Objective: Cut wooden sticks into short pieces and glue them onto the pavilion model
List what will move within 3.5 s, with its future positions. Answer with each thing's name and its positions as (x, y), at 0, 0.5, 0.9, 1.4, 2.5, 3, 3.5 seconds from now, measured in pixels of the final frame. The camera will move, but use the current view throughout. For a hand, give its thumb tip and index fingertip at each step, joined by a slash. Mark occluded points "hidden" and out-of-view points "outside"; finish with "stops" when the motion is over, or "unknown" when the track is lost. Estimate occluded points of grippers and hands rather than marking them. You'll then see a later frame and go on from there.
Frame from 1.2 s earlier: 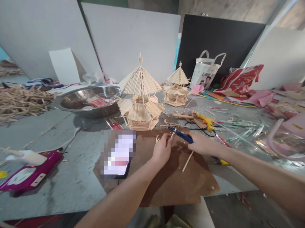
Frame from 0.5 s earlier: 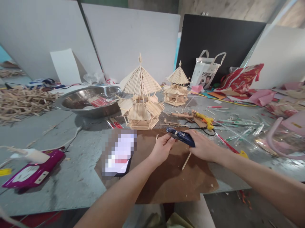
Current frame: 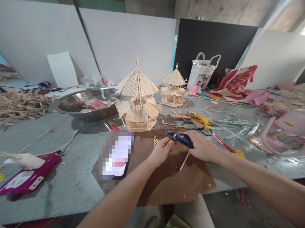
blue-handled cutters: (181, 139) (189, 121) (181, 136) (185, 127) (191, 132) stops
thin wooden stick: (168, 141) (177, 124) (169, 138) (166, 133) (176, 140) stops
left hand: (175, 139)/(176, 144) (174, 145)/(175, 143) (170, 139)/(171, 137) (168, 137)/(168, 142) (175, 140)/(173, 155) stops
right hand: (192, 148)/(183, 137) (192, 130)/(189, 124) (188, 146)/(181, 134) (189, 137)/(186, 128) (176, 132)/(183, 140) stops

